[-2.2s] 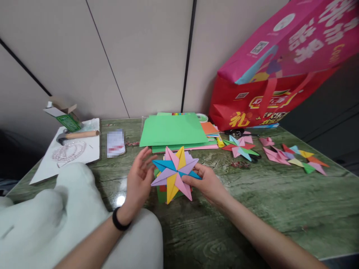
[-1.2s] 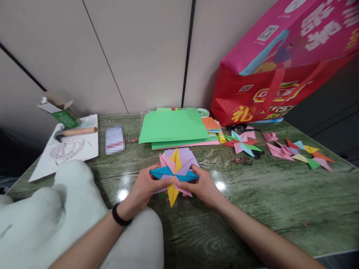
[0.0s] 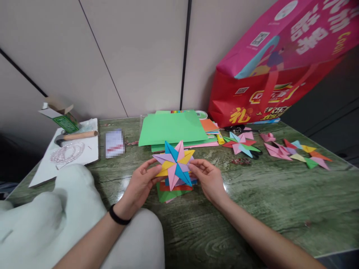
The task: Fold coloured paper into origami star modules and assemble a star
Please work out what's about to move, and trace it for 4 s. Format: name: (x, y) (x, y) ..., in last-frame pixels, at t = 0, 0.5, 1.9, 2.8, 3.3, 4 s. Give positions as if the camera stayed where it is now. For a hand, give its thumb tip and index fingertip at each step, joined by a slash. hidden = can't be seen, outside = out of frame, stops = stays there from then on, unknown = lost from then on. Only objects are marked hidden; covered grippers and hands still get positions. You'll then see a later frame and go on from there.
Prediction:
pink, yellow, blue and purple origami star: (177, 164) (170, 167) (170, 173) (173, 176) (171, 178) (171, 180)
left hand: (164, 168)/(162, 158) (170, 173)/(170, 168) (173, 181)/(170, 172) (172, 179)/(172, 181) (172, 178)/(167, 188) (174, 186)/(171, 185)
right hand: (190, 166)/(191, 164) (183, 176)/(183, 170) (180, 179)/(181, 166) (184, 172)/(190, 160) (174, 189)/(181, 172) (183, 172)/(184, 156)

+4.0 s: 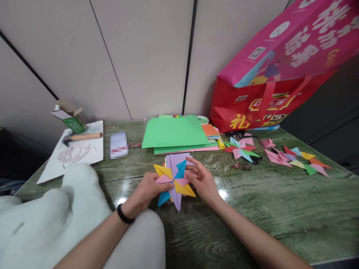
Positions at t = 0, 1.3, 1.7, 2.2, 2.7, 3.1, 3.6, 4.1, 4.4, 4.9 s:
pink, yellow, blue and purple origami star: (173, 181) (174, 174) (177, 177) (176, 176) (177, 177) (176, 177) (176, 182) (173, 173) (172, 174) (171, 176)
left hand: (176, 186)/(174, 185) (173, 177)/(175, 179) (180, 194)/(178, 181) (177, 186)/(174, 178) (179, 187)/(176, 179) (178, 184)/(173, 177) (179, 189)/(172, 174) (171, 174)/(170, 173) (172, 177)/(169, 174) (172, 178)/(167, 174)
right hand: (186, 173)/(186, 159) (181, 194)/(180, 168) (179, 190)/(179, 176) (180, 207)/(177, 176) (190, 169)/(188, 162) (189, 182)/(189, 174) (190, 176)/(187, 164) (188, 175)/(188, 165) (186, 179)/(186, 175) (184, 183)/(184, 179)

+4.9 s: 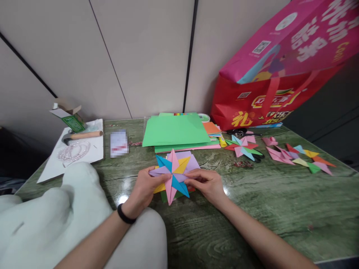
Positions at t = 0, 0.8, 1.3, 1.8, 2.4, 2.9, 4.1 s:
pink, yellow, blue and purple origami star: (172, 175) (171, 175) (175, 180) (174, 183) (174, 182) (179, 166) (177, 171)
left hand: (173, 176)/(168, 172) (176, 179)/(175, 174) (179, 186)/(178, 178) (178, 187)/(176, 179) (177, 185)/(171, 171) (174, 176)/(167, 177) (176, 176)/(175, 170)
right hand: (185, 182)/(185, 178) (187, 184)/(185, 178) (193, 181)/(189, 170) (190, 185)/(186, 181) (183, 183)/(187, 182) (189, 171)/(191, 172) (181, 182)/(179, 175)

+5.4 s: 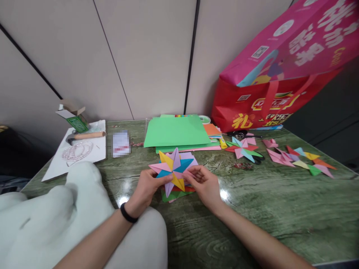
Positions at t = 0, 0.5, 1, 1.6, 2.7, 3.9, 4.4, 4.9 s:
pink, yellow, blue and purple origami star: (173, 172) (174, 175) (175, 176) (176, 178) (176, 179) (174, 178) stops
left hand: (175, 177)/(172, 172) (175, 180)/(172, 177) (175, 179)/(170, 171) (175, 181)/(168, 155) (173, 174)/(169, 169) (168, 174)/(172, 160) (168, 175)/(176, 164) (167, 174)/(170, 167)
right hand: (185, 176)/(187, 174) (184, 179)/(186, 164) (182, 181)/(186, 168) (182, 182)/(188, 155) (181, 182)/(185, 159) (178, 181)/(176, 170) (178, 180)/(177, 167) (179, 180)/(178, 165)

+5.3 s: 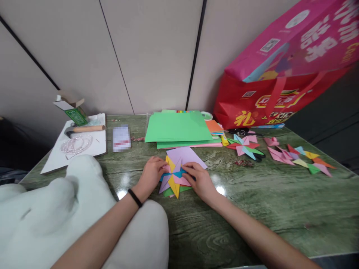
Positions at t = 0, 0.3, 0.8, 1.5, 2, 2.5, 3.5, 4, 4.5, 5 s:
pink, yellow, blue and purple origami star: (172, 174) (173, 175) (171, 177) (170, 178) (170, 178) (170, 177) (174, 176) (177, 171) (180, 177) (173, 162)
left hand: (167, 169)/(170, 167) (168, 170)/(170, 168) (167, 172)/(165, 161) (168, 182)/(166, 172) (167, 182)/(168, 174) (165, 181)/(169, 175) (168, 173)/(163, 160) (173, 169)/(170, 166) (176, 170)/(176, 174) (167, 160)/(167, 161)
right hand: (183, 174)/(179, 168) (183, 175)/(178, 169) (181, 177)/(176, 171) (175, 206)/(169, 182) (173, 206)/(170, 182) (172, 199)/(170, 180) (182, 176)/(187, 161) (183, 179)/(191, 156) (181, 180)/(190, 160) (182, 180)/(186, 175)

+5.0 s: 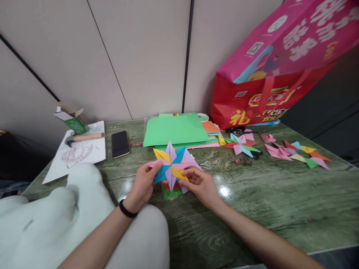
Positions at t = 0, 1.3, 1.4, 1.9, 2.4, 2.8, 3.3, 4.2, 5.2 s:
pink, yellow, blue and purple origami star: (171, 165) (178, 174) (179, 173) (179, 174) (179, 172) (178, 174) (177, 176) (180, 178) (175, 167)
left hand: (165, 163)/(165, 164) (176, 174)/(176, 179) (176, 173)/(177, 179) (175, 172)/(177, 179) (175, 171)/(178, 175) (176, 174)/(177, 177) (176, 174)/(176, 177) (177, 177)/(176, 176) (175, 172)/(177, 174)
right hand: (181, 183)/(184, 177) (181, 179)/(188, 181) (181, 179)/(187, 179) (181, 179)/(180, 175) (182, 178)/(181, 175) (180, 182)/(184, 167) (180, 183)/(189, 161) (190, 182)/(181, 182) (182, 176)/(179, 173)

